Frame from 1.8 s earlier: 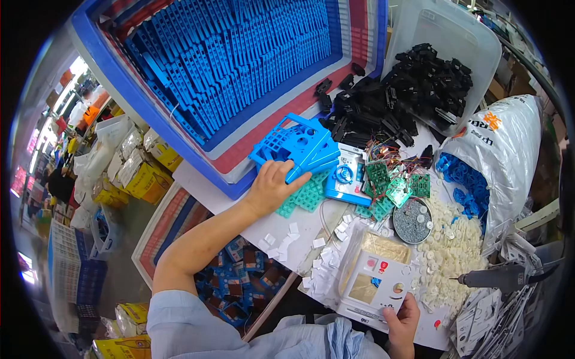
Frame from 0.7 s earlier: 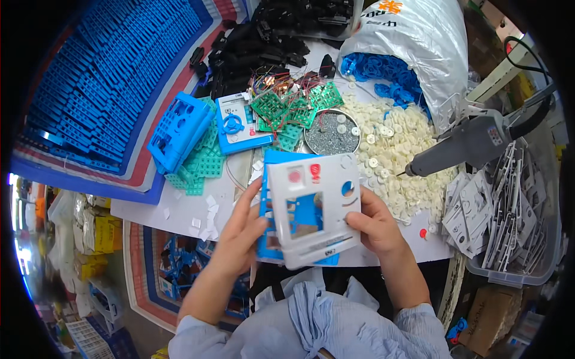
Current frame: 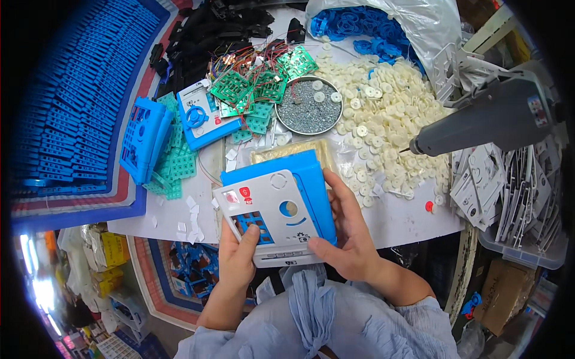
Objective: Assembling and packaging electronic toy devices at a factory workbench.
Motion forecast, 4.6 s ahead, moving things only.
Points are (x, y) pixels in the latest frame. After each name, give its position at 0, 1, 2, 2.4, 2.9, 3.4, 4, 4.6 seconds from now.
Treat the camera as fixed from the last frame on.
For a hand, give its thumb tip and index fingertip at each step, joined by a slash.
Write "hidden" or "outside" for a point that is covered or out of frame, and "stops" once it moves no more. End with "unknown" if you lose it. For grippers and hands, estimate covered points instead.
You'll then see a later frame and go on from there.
blue plastic toy door frame: (286, 199) (283, 207) (269, 214) (257, 208) (258, 204) (277, 198) (282, 197) (290, 192)
white printed toy faceplate: (270, 220) (262, 231) (260, 235) (256, 221) (256, 220) (272, 212) (276, 210) (285, 205)
left hand: (252, 226)/(246, 199) (251, 236)/(243, 210) (226, 244)/(223, 216) (228, 232)/(220, 204) (218, 231)/(219, 205) (214, 203)/(237, 189) (219, 204)/(248, 204) (224, 196)/(252, 190)
right hand: (311, 242)/(325, 172) (303, 251)/(311, 181) (304, 251)/(304, 184) (300, 245)/(295, 191) (303, 243)/(297, 194) (307, 242)/(309, 191) (309, 245)/(311, 196) (314, 238)/(321, 187)

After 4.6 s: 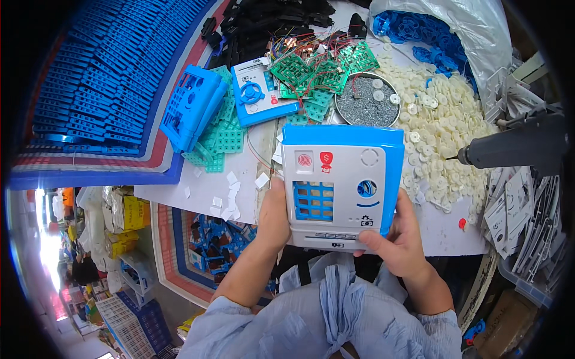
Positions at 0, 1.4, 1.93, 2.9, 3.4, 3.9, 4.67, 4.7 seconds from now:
blue plastic toy door frame: (342, 184) (333, 186) (340, 175) (342, 191) (326, 221) (345, 223) (350, 247) (350, 248)
white printed toy faceplate: (335, 197) (332, 192) (336, 178) (330, 201) (319, 219) (343, 220) (349, 243) (349, 244)
left hand: (274, 177)/(301, 176) (299, 238)/(308, 187) (291, 214)/(300, 178) (271, 190)/(302, 177) (266, 172)/(303, 176) (312, 206)/(315, 179) (327, 227)/(327, 198) (327, 227)/(327, 199)
right hand: (361, 234)/(374, 184) (367, 210)/(354, 182) (364, 204)/(363, 173) (355, 253)/(370, 208) (374, 234)/(363, 229) (377, 233)/(367, 231) (379, 226)/(375, 209) (377, 226)/(374, 210)

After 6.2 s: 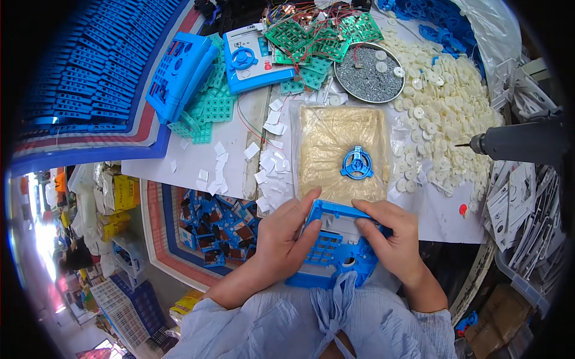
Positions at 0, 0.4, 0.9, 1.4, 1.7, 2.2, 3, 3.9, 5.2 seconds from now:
blue plastic toy door frame: (338, 244) (348, 225) (345, 230) (342, 228) (339, 234) (339, 242) (340, 245) (336, 248) (356, 215)
white printed toy faceplate: (338, 236) (347, 218) (344, 223) (341, 221) (337, 226) (335, 236) (335, 230) (331, 231) (336, 206)
left hand: (316, 224)/(316, 189) (310, 227)/(311, 198) (306, 224)/(307, 209) (313, 217)/(317, 200) (304, 205)/(323, 206) (312, 228)/(315, 218) (314, 232)/(324, 224) (316, 237)/(314, 238) (323, 217)/(335, 215)
right hand: (361, 223)/(357, 204) (378, 199)/(377, 178) (371, 202)/(369, 186) (371, 201)/(366, 186) (371, 205)/(364, 190) (363, 209)/(356, 195) (374, 214)/(368, 201) (365, 216)/(360, 204) (375, 197)/(396, 166)

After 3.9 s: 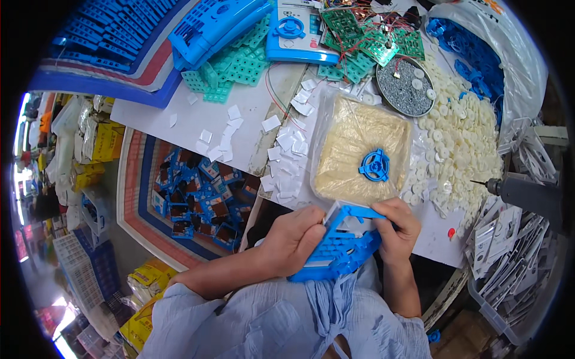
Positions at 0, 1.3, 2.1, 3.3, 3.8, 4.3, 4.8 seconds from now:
blue plastic toy door frame: (340, 244) (377, 215) (394, 213) (381, 171) (364, 184) stops
white printed toy faceplate: (338, 226) (360, 201) (388, 214) (376, 183) (355, 197) (350, 203) (351, 202)
left hand: (323, 229)/(318, 230) (345, 210)/(353, 210) (346, 193)/(334, 127) (322, 210)/(348, 166) (305, 226)/(321, 186) (296, 220)/(310, 183) (296, 242)/(316, 179)
right hand: (372, 218)/(372, 205) (398, 202)/(422, 178) (419, 247)/(413, 190) (411, 227)/(412, 173) (400, 240)/(411, 191) (392, 256)/(410, 206) (391, 255)/(406, 206)

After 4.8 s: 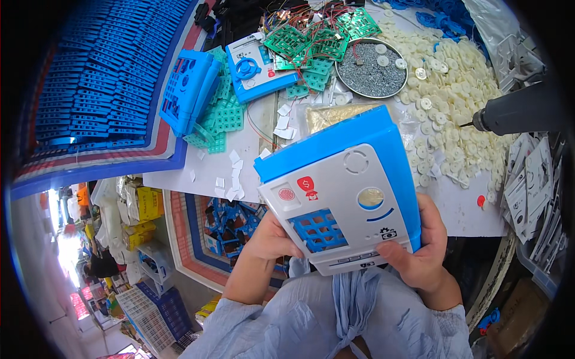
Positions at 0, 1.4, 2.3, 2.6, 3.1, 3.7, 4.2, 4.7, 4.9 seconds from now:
blue plastic toy door frame: (345, 188) (344, 202) (372, 257) (373, 254) (379, 238) (375, 166) (341, 156) (344, 167) (343, 169)
white printed toy faceplate: (336, 208) (330, 229) (361, 281) (362, 278) (365, 261) (390, 178) (333, 167) (332, 175) (331, 177)
left hand: (299, 254)/(310, 193) (286, 222)/(312, 190) (307, 270)/(317, 262) (303, 276)/(317, 257) (320, 267)/(321, 246) (367, 248)/(368, 221) (306, 200)/(302, 158) (301, 174)/(312, 157) (299, 173)/(308, 157)
right hand: (381, 252)/(391, 196) (360, 274)/(388, 223) (387, 271)/(390, 260) (388, 272)/(389, 258) (383, 280)/(398, 224) (357, 252)/(414, 131) (395, 203)/(387, 165) (373, 221)/(363, 163) (374, 219)/(363, 162)

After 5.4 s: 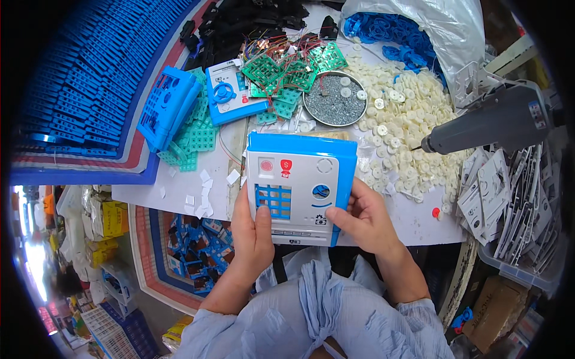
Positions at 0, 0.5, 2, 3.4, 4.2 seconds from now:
blue plastic toy door frame: (301, 187) (312, 198) (320, 237) (333, 234) (302, 184)
white printed toy faceplate: (294, 197) (305, 208) (316, 235) (324, 236) (317, 193)
left hand: (262, 207)/(255, 178) (271, 218)/(263, 188) (269, 253)/(280, 257) (277, 248)/(275, 235) (307, 230)/(301, 218)
right hand: (328, 212)/(323, 182) (339, 203)/(338, 173) (366, 243)/(377, 241) (368, 225)/(378, 204) (319, 245)/(319, 226)

